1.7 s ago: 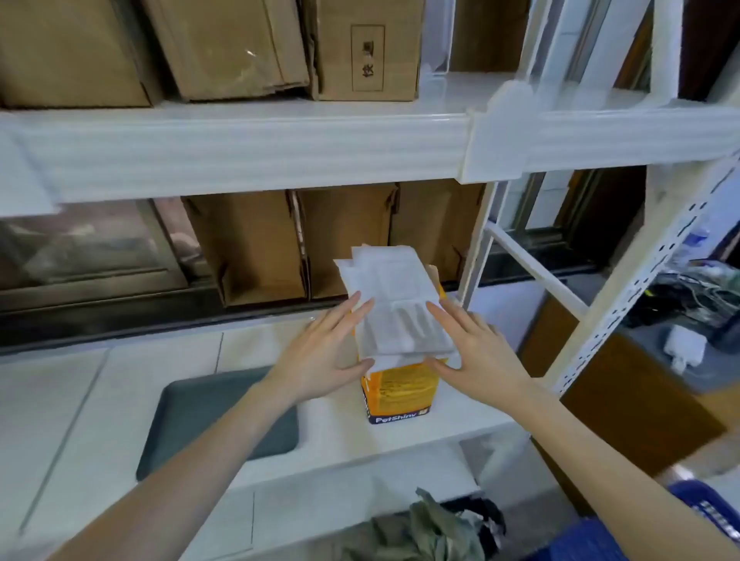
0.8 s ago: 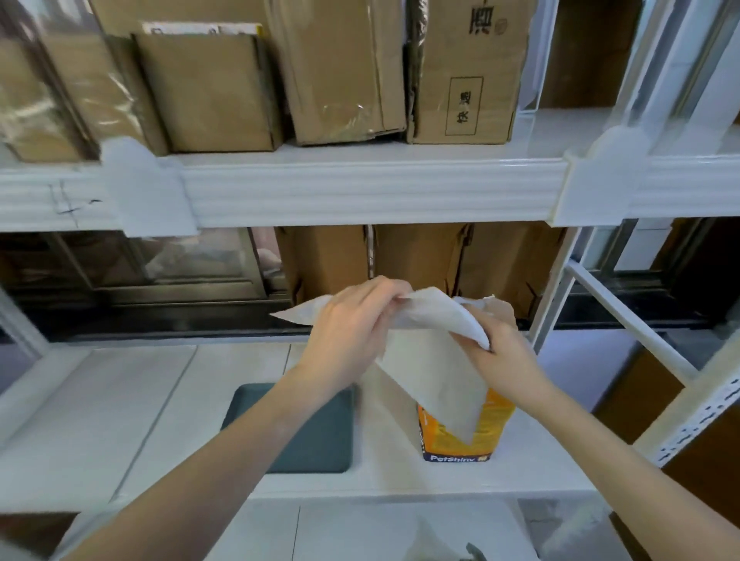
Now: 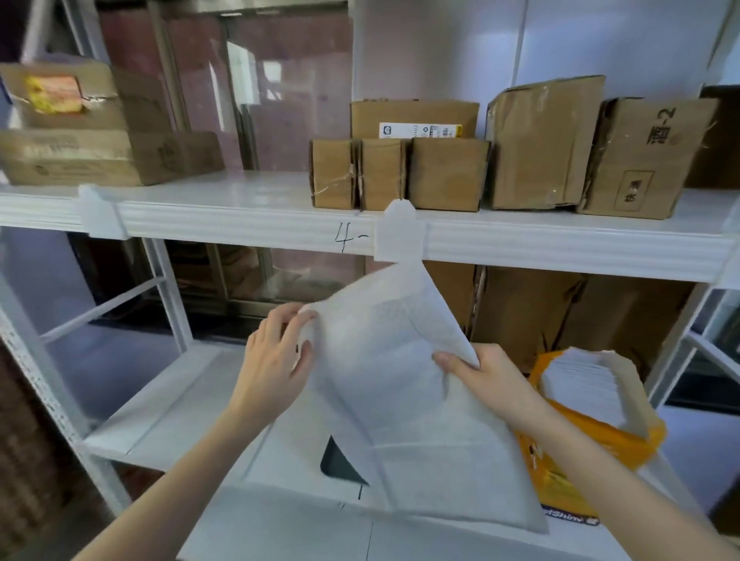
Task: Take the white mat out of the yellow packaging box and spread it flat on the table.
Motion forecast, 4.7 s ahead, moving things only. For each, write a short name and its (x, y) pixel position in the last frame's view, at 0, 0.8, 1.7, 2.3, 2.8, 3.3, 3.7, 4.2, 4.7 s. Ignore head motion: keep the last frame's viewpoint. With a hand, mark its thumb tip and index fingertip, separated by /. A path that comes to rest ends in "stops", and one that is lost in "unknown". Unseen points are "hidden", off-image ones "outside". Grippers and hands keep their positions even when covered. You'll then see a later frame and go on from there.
white and gray mat: (405, 399) (364, 385) (351, 435) (357, 413) (357, 408) (288, 440) (340, 425) (389, 422) (413, 438)
left hand: (309, 342)/(313, 317) (314, 347)/(321, 355) (344, 395)/(338, 367) (325, 316)/(323, 324) (336, 342)/(370, 332) (342, 333)/(372, 308) (341, 303)/(367, 294) (328, 301)/(333, 296) (390, 327)/(390, 325)
right hand: (434, 353)/(440, 379) (405, 361)/(404, 353) (411, 351)/(392, 353) (452, 322)/(433, 326) (346, 391)/(341, 369) (387, 377)/(388, 313) (375, 398)/(381, 348) (402, 373)/(423, 390) (395, 353)/(406, 359)

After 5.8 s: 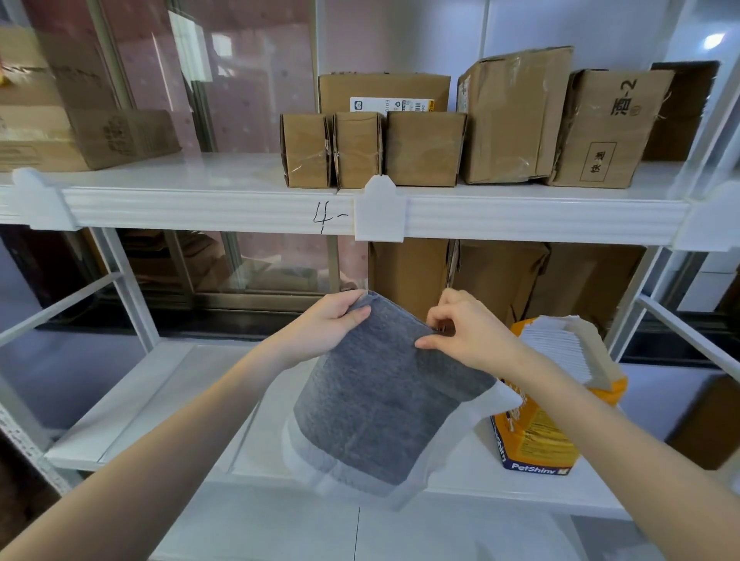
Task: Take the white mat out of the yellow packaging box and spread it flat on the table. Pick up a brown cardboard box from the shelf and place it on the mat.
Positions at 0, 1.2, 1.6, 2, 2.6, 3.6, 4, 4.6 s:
white and gray mat: (382, 399) (451, 387) (415, 392) (384, 393) (378, 409) (378, 423) (379, 422) (387, 408)
left hand: (372, 304)/(380, 318) (374, 377)/(361, 375) (346, 363)/(328, 343) (344, 394)/(336, 361) (330, 406)/(336, 385) (367, 430)/(369, 407) (379, 450)/(379, 419) (378, 396)/(376, 354)
right hand: (411, 339)/(426, 339) (503, 319)/(505, 340) (471, 363)/(476, 346) (433, 398)/(432, 377) (432, 424)/(429, 408) (398, 439)/(399, 411) (388, 448)/(392, 415) (404, 396)/(411, 354)

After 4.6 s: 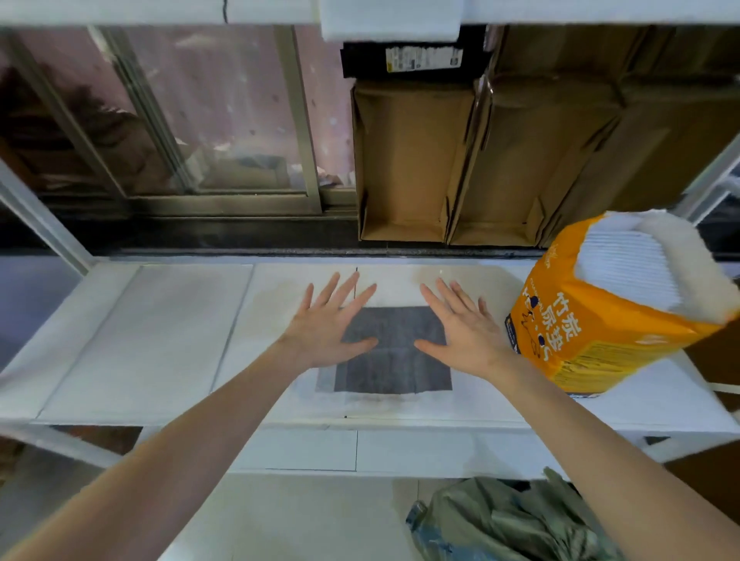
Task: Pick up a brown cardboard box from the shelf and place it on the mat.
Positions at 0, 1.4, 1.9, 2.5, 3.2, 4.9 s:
plain brown cardboard box: outside outside outside outside hidden (385, 373)

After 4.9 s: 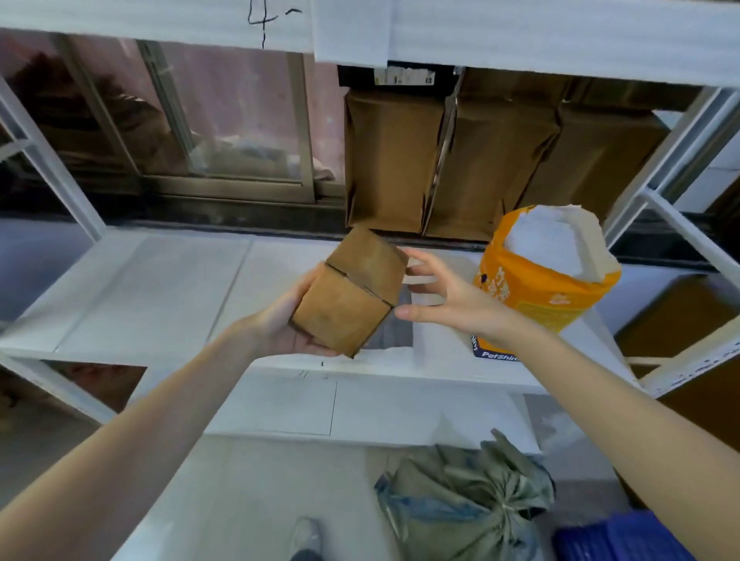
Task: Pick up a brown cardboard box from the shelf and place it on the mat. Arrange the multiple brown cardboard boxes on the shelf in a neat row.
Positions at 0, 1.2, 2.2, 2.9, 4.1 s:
plain brown cardboard box: (350, 291) (358, 295) (361, 309) (361, 309) hidden
left hand: (323, 268)/(350, 301) (349, 315)/(350, 256) (346, 302)/(346, 238) (356, 161)/outside outside
right hand: (391, 308)/(400, 247) (363, 310)/(363, 270) (392, 282)/(394, 230) (475, 157)/outside outside

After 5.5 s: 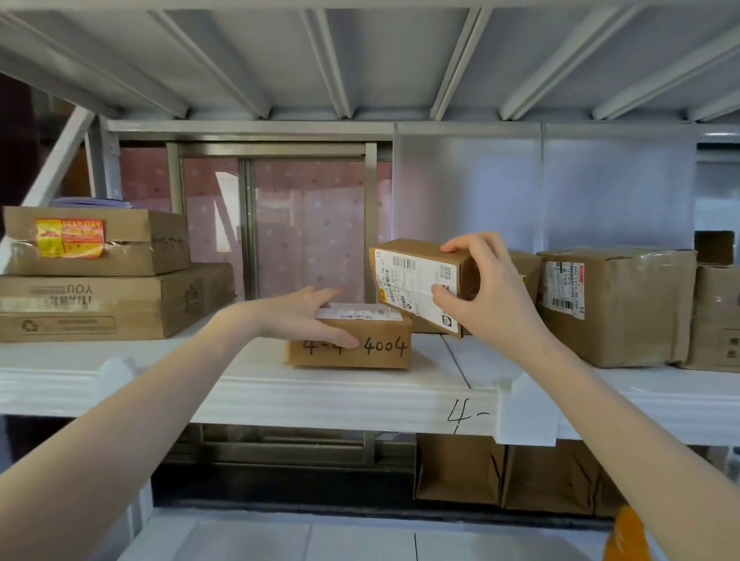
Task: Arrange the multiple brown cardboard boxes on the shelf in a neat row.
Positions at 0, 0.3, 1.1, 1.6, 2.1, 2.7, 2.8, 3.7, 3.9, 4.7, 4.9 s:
small narrow labeled box: (349, 335) (318, 318) (53, 305) outside outside outside stops
small narrow labeled box: (423, 286) (393, 261) (155, 255) (67, 304) (83, 324) stops
wide box with white label: (523, 278) (523, 278) (523, 278) (523, 278) (523, 278) (523, 278) (523, 278) (472, 293) (471, 291) (314, 293) (296, 288)
left hand: (363, 342)/(347, 291) (324, 354)/(318, 274) (45, 348)/(52, 256) outside (6, 347)/outside (121, 314)/(108, 247) (171, 308)/(162, 243) (453, 292)/(446, 236) (449, 293)/(442, 245) (272, 268)/(282, 241) (222, 242)/(241, 230)
right hand: (436, 284)/(444, 248) (404, 269)/(412, 228) (176, 255)/(175, 214) (87, 296)/(79, 264) (104, 309)/(99, 291) (158, 305)/(172, 250) (213, 302)/(224, 248) (479, 291)/(478, 231) (464, 292)/(465, 224) (312, 273)/(312, 241) (292, 266)/(293, 240)

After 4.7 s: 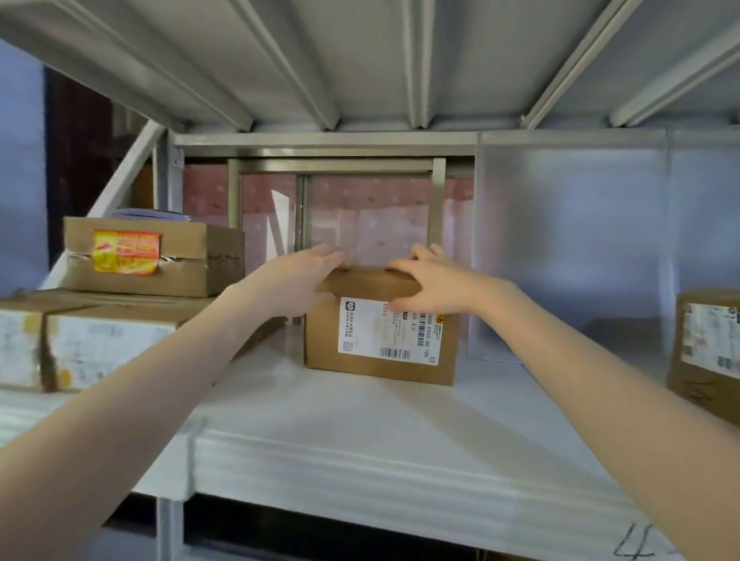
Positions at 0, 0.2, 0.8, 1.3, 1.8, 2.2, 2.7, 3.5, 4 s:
wide box with white label: (382, 326) (361, 319) (327, 311) (335, 306) stops
large taped cardboard box: (708, 353) (708, 353) (708, 353) (708, 353) (708, 353) (687, 366) (644, 351) (444, 312) (299, 343)
cardboard box printed with Chinese characters: outside outside outside outside outside outside outside (696, 337) (475, 362)
left hand: (337, 295)/(349, 263) (282, 263)/(304, 249) (231, 257)/(248, 245) (394, 272)/(401, 226) outside outside outside (607, 288)/(526, 223) (369, 321)/(320, 262)
right hand: (385, 304)/(383, 265) (359, 293)/(359, 262) (322, 296)/(319, 255) (457, 304)/(459, 240) outside outside outside (672, 276)/(703, 266) (426, 306)/(481, 281)

